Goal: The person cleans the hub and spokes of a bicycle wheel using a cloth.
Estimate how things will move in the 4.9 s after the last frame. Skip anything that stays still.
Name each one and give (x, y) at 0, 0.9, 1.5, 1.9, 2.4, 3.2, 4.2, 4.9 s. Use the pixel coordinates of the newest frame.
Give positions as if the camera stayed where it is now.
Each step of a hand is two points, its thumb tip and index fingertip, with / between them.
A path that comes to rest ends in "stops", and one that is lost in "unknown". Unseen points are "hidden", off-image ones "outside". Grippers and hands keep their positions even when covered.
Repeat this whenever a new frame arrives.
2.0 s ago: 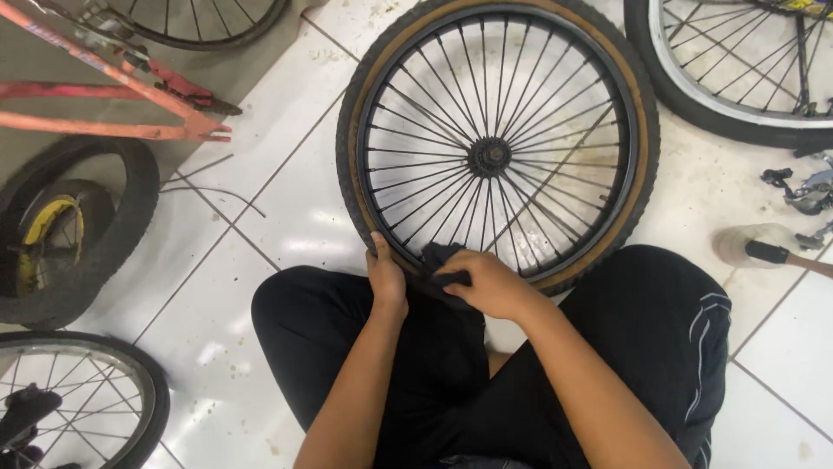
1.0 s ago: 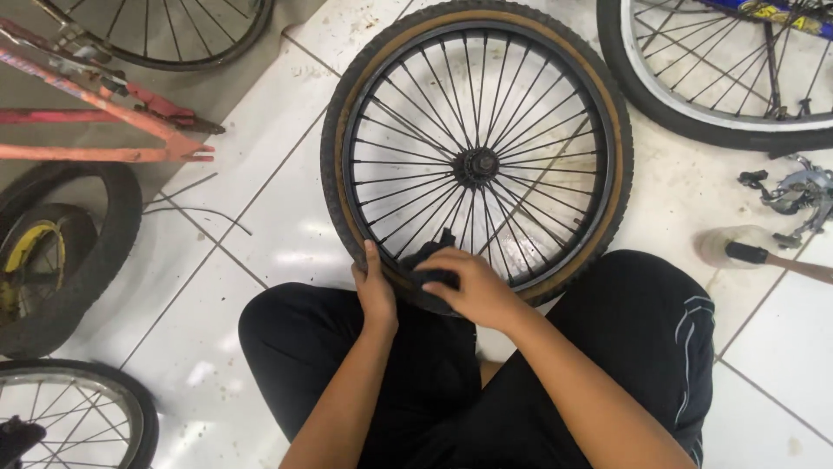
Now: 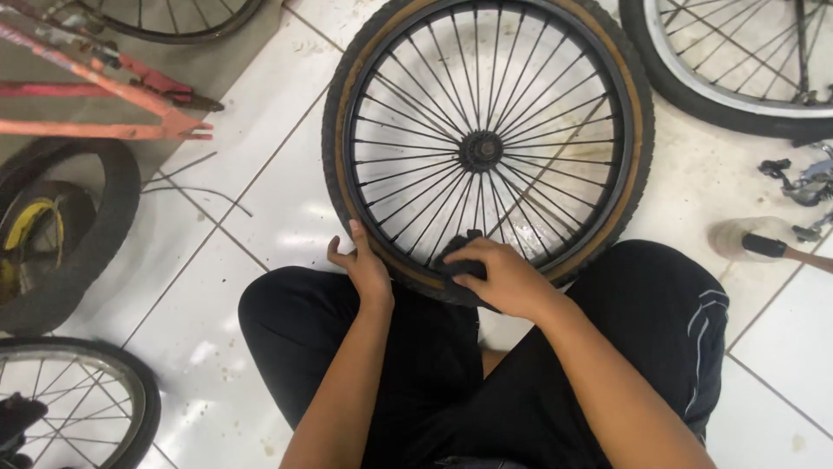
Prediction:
black cleaning cloth: (458, 263) (482, 183) (457, 253) (447, 267) (477, 200) (454, 239) (465, 270) (480, 186)
left hand: (354, 219)/(336, 239) (379, 208)/(366, 230) (366, 212)/(350, 244) (359, 201)/(345, 217) (378, 211)/(365, 224) (372, 209)/(362, 221) (356, 205)/(347, 228) (365, 204)/(345, 230)
right hand: (455, 276)/(444, 259) (481, 198)/(481, 177) (457, 255)/(459, 240) (450, 294)/(449, 275) (475, 208)/(479, 191) (452, 259)/(451, 238) (471, 296)/(465, 262) (492, 194)/(478, 168)

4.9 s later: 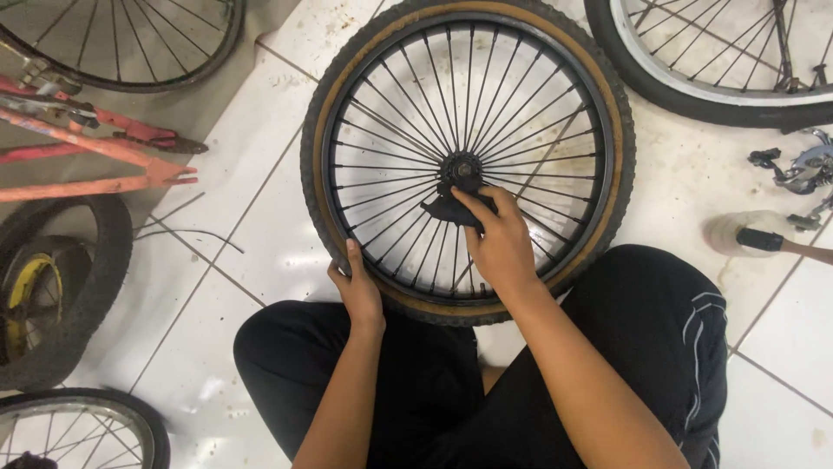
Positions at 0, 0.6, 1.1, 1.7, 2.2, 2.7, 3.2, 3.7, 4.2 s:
black cleaning cloth: (459, 206) (470, 226) (445, 258) (432, 280) (451, 289) (452, 295) (453, 243) (457, 202) (450, 221)
left hand: (348, 233)/(334, 257) (367, 254)/(348, 266) (353, 243)/(342, 264) (364, 245)/(341, 260) (356, 241)/(325, 259) (352, 236)/(334, 258) (366, 234)/(352, 247) stops
right hand: (473, 212)/(455, 188) (478, 243)/(473, 214) (453, 282)/(451, 250) (444, 298)/(425, 266) (470, 307)/(453, 286) (471, 304)/(446, 288) (474, 263)/(454, 231) (477, 223)/(453, 196) (472, 253)/(452, 210)

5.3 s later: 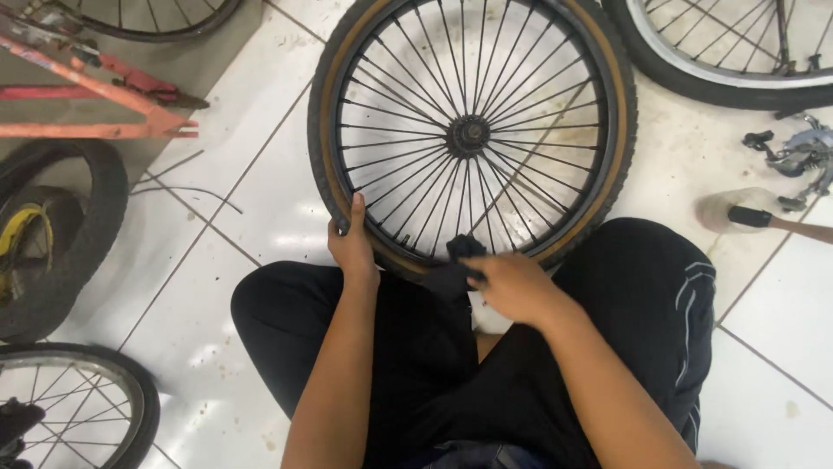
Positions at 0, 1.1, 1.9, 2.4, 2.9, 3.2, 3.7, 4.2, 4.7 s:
black cleaning cloth: (453, 268) (450, 199) (425, 261) (444, 272) (437, 253) (434, 275) (452, 182) (464, 216) (440, 245)
left hand: (361, 187)/(343, 205) (356, 196)/(357, 220) (356, 192)/(355, 210) (355, 187)/(350, 209) (394, 215)/(365, 224) (379, 204)/(352, 217) (376, 201)/(350, 213) stops
right hand: (479, 290)/(465, 270) (469, 233)/(453, 194) (440, 277)/(434, 254) (465, 300)/(454, 275) (449, 282)/(436, 265) (448, 290)/(440, 275) (466, 215)/(451, 170) (470, 251)/(464, 204) (446, 273)/(444, 236)

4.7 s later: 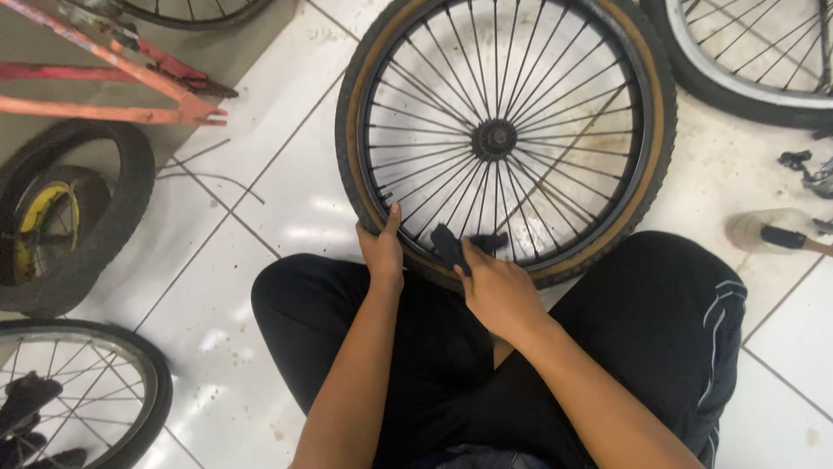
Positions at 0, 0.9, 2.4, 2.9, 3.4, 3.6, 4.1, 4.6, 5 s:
black cleaning cloth: (461, 248) (487, 258) (494, 162) (481, 217) (481, 223) (490, 182) (488, 219) (489, 177) (497, 171)
left hand: (395, 198)/(369, 209) (411, 210)/(368, 218) (375, 197)/(350, 210) stops
right hand: (466, 276)/(465, 239) (497, 287)/(495, 279) (491, 205)/(482, 155) (487, 252)/(477, 209) (493, 262)/(477, 220) (504, 224)/(497, 166) (494, 255)/(482, 219) (486, 186)/(519, 145) (495, 184)/(508, 171)

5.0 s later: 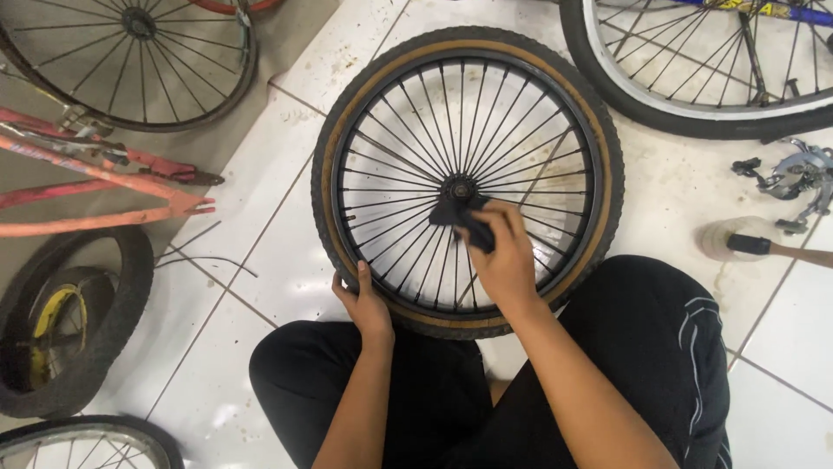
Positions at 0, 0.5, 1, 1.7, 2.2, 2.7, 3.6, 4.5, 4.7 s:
black cleaning cloth: (462, 219) (459, 250) (451, 235) (456, 246) (455, 261) (456, 258) (450, 279) (417, 296) (418, 307)
left hand: (361, 259)/(339, 269) (359, 258)/(337, 268) (361, 256)/(340, 266) (360, 256)/(338, 266) (359, 254)/(339, 264) (357, 257)/(335, 265) (358, 258)/(379, 270) (380, 267)/(365, 288) (380, 259)/(365, 281)
right hand: (463, 231)/(472, 217) (475, 273)/(463, 255) (471, 252)/(448, 235) (477, 259)/(455, 237) (474, 274)/(459, 254) (473, 270)/(462, 249) (471, 292)/(468, 271) (437, 313)/(432, 293) (450, 315)/(439, 294)

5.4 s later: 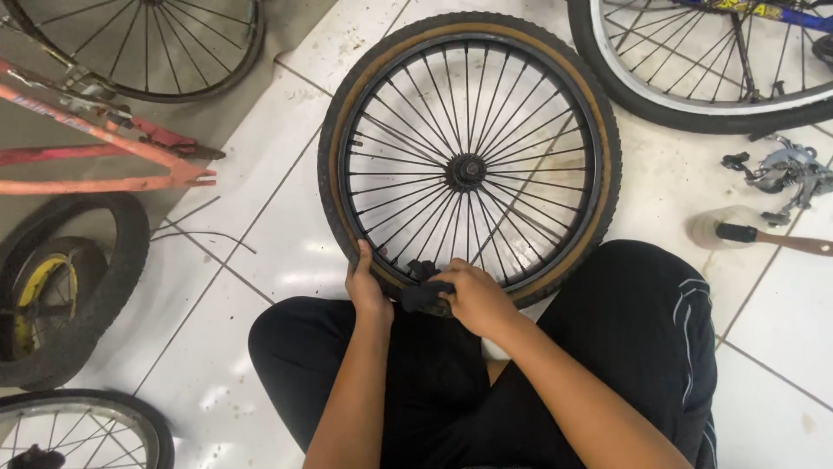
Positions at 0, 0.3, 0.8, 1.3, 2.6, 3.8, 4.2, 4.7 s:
black cleaning cloth: (424, 290) (468, 195) (462, 208) (463, 206) (465, 212) (437, 253) (461, 282) (438, 277)
left hand: (362, 237)/(367, 246) (372, 232)/(359, 254) (362, 234)/(370, 247) (362, 230)/(361, 250) (365, 225)/(359, 244) (365, 223)/(363, 239) (361, 231)/(365, 244) (379, 237)/(371, 251)
right hand: (440, 292)/(431, 282) (491, 214)/(473, 181) (485, 230)/(465, 193) (486, 226)/(469, 196) (472, 220)/(473, 204) (448, 267)/(448, 244) (480, 292)/(484, 280) (455, 288)/(455, 275)

